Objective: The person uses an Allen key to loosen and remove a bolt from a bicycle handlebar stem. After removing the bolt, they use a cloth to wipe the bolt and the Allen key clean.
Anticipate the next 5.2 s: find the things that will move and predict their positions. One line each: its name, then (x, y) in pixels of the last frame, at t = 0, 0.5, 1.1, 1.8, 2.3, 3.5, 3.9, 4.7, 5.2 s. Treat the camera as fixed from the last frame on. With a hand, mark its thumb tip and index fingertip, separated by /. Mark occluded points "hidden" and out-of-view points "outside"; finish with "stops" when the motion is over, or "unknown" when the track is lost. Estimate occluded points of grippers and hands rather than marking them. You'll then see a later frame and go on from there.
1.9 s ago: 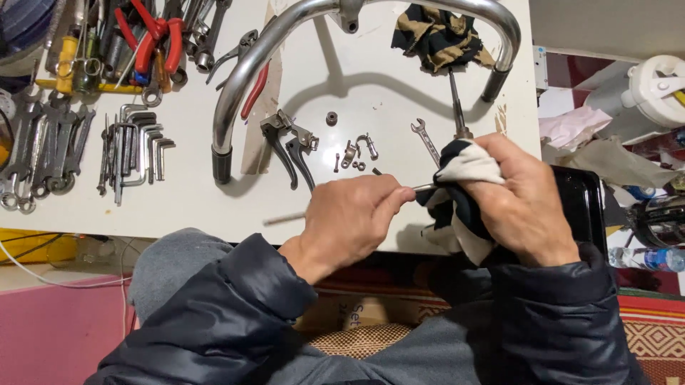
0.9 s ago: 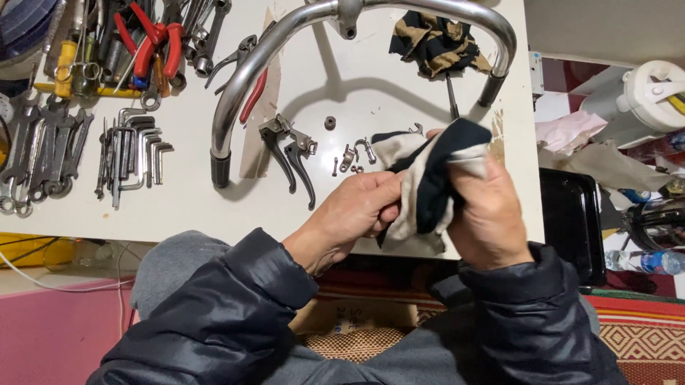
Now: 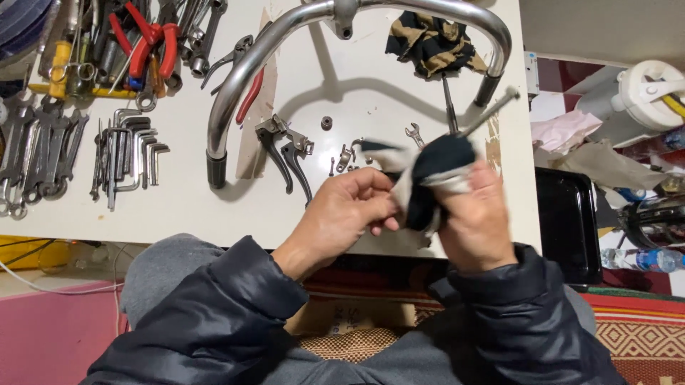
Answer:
long steel stem bolt: (458, 141) (463, 150) (416, 201) (458, 134) (381, 206) (466, 152) (470, 121) (477, 127) (487, 101)
black and white striped cloth: (426, 182) (453, 165) (461, 166) (430, 174) (457, 176) (460, 173) (424, 185) (445, 172) (421, 194)
left hand: (401, 203)/(401, 200) (407, 199)/(415, 217) (414, 212)/(412, 226) (406, 189)/(406, 194) (393, 185)/(408, 199) (399, 225)/(402, 223) (400, 206)/(408, 216) (409, 211)/(411, 210) (404, 201)/(407, 218)
right hand: (434, 172)/(434, 157) (477, 146)/(469, 125) (481, 134)/(485, 121) (436, 153)/(440, 146) (491, 136)/(481, 122) (493, 140)/(482, 125) (430, 174)/(425, 151) (463, 153)/(461, 133) (422, 179)/(421, 156)

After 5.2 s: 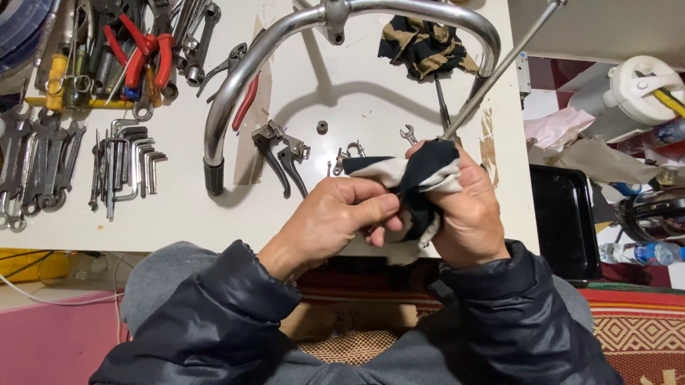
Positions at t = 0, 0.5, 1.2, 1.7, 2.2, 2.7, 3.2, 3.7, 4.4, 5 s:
long steel stem bolt: (476, 99) (473, 146) (464, 99) (468, 151) (467, 159) (443, 117) (465, 154) (461, 127) (450, 102) (440, 155)
black and white striped cloth: (415, 192) (466, 162) (406, 192) (466, 162) (470, 163) (398, 200) (467, 161) (428, 182) (428, 175) (431, 173)
left hand: (399, 200)/(402, 217) (404, 229)/(400, 225) (392, 207)/(395, 221) (397, 231)/(381, 235) (396, 234)/(390, 239) (388, 222)/(380, 211) (402, 234)/(398, 235) (398, 212)/(405, 212) (394, 199)/(397, 195) (411, 233)/(415, 228)
right hand: (416, 177)/(414, 155) (492, 128)/(487, 114) (410, 176)/(409, 158) (504, 126)/(500, 111) (504, 133)/(505, 119) (402, 176)/(404, 166) (495, 122)/(495, 112) (449, 152)/(439, 134) (470, 146)/(445, 116) (454, 148)/(443, 119)

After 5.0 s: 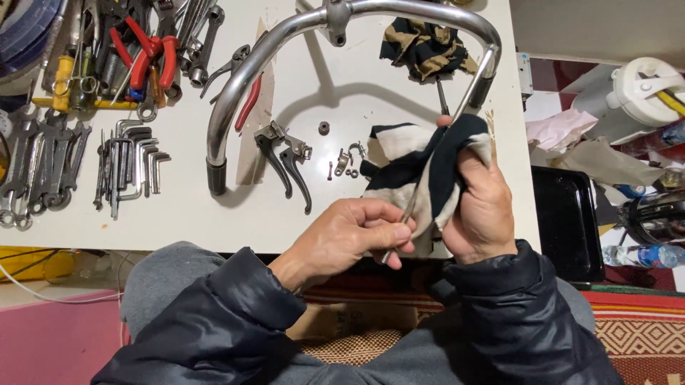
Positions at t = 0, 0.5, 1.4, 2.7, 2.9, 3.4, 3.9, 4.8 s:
long steel stem bolt: (439, 155) (416, 174) (406, 181) (436, 129) (450, 141) (449, 129) (454, 154) (455, 159)
black and white striped cloth: (430, 173) (422, 208) (503, 163) (399, 193) (435, 169) (406, 196) (459, 165) (452, 171)
left hand: (410, 232)/(414, 228) (414, 237)/(412, 242) (324, 202)/(330, 203) (385, 199)/(373, 226) (386, 197)/(386, 227) (388, 184)/(391, 215) (389, 208)/(390, 222) (390, 211)/(392, 227)
right hand: (453, 148)/(442, 120) (419, 200)/(416, 153) (551, 128)/(537, 111) (404, 177)/(401, 159) (452, 147)/(449, 126) (421, 168)/(418, 150) (488, 134)/(488, 116) (466, 152)/(474, 128)

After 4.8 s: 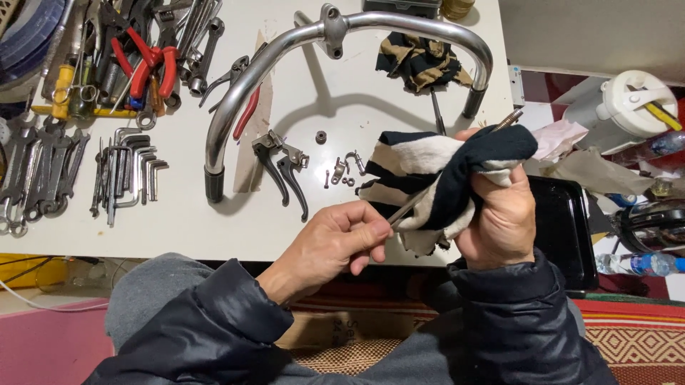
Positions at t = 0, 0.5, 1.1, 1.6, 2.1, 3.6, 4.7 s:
long steel stem bolt: (449, 171) (446, 171) (448, 168) (452, 150) (487, 132) (486, 133) (492, 116)
black and white striped cloth: (447, 182) (446, 181) (437, 187) (420, 193) (433, 188) (441, 183) (426, 190)
left hand: (387, 221)/(389, 236) (389, 228)/(382, 226) (387, 215)/(395, 237) (393, 210)/(400, 223) (383, 216)/(392, 231) (393, 221)/(399, 226) (389, 219)/(387, 218)
right hand: (460, 164)/(468, 141) (460, 165)/(468, 141) (447, 170)/(451, 147) (434, 179)/(434, 160) (442, 178)/(444, 158) (463, 162)/(462, 145) (444, 177)/(441, 160)

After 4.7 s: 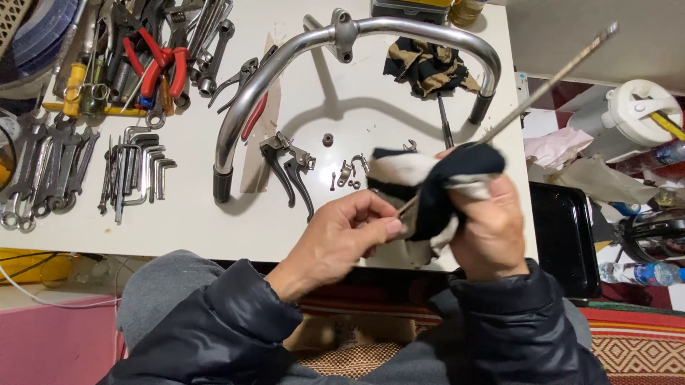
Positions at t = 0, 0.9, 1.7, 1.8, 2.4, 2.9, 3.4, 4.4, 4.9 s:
long steel stem bolt: (503, 123) (491, 116) (423, 109) (402, 110) (338, 143) (334, 141) (297, 127) (289, 125) (303, 118)
black and white striped cloth: (435, 195) (427, 203) (415, 218) (404, 230) (388, 260) (384, 241) (400, 233) (390, 248) (378, 233)
left hand: (398, 223)/(396, 221) (390, 203)/(381, 187) (369, 178)/(386, 170) (370, 170)/(387, 156) (365, 161)/(374, 165) (366, 162)/(364, 177) (316, 134)/(328, 140) (304, 132)/(322, 135) (338, 150)/(341, 144)
right hand: (453, 182)/(451, 165) (438, 188)/(435, 179) (413, 204)/(406, 185) (402, 214)/(393, 193) (389, 233)/(379, 227) (371, 239)/(362, 229) (406, 211)/(398, 201) (393, 228)/(385, 215) (366, 242)/(366, 205)

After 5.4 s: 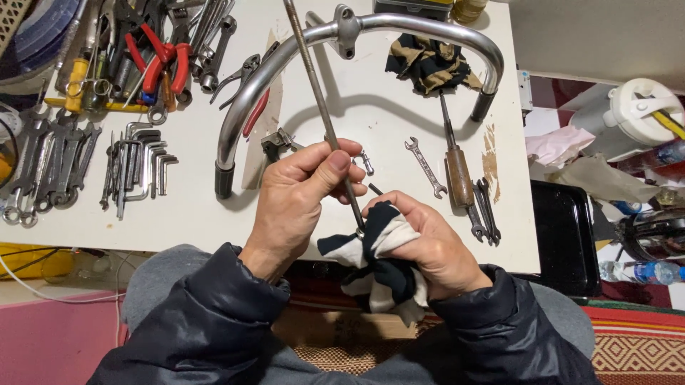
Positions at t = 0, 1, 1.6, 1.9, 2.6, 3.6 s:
long steel stem bolt: (324, 115) (313, 119) (321, 116) (314, 114) (309, 120) (260, 110)
black and white striped cloth: (380, 257) (369, 242) (377, 251) (370, 238) (396, 238) (392, 223)
left hand: (345, 150)/(356, 146) (344, 152)/(344, 158) (347, 148)/(354, 155) (347, 153)/(343, 168) (333, 143)/(338, 134) (299, 125)/(298, 122)
right hand: (377, 244)/(367, 212) (366, 256)/(356, 211) (370, 252)/(361, 207) (370, 245)/(369, 212) (416, 217)/(398, 192) (404, 207)/(395, 208)

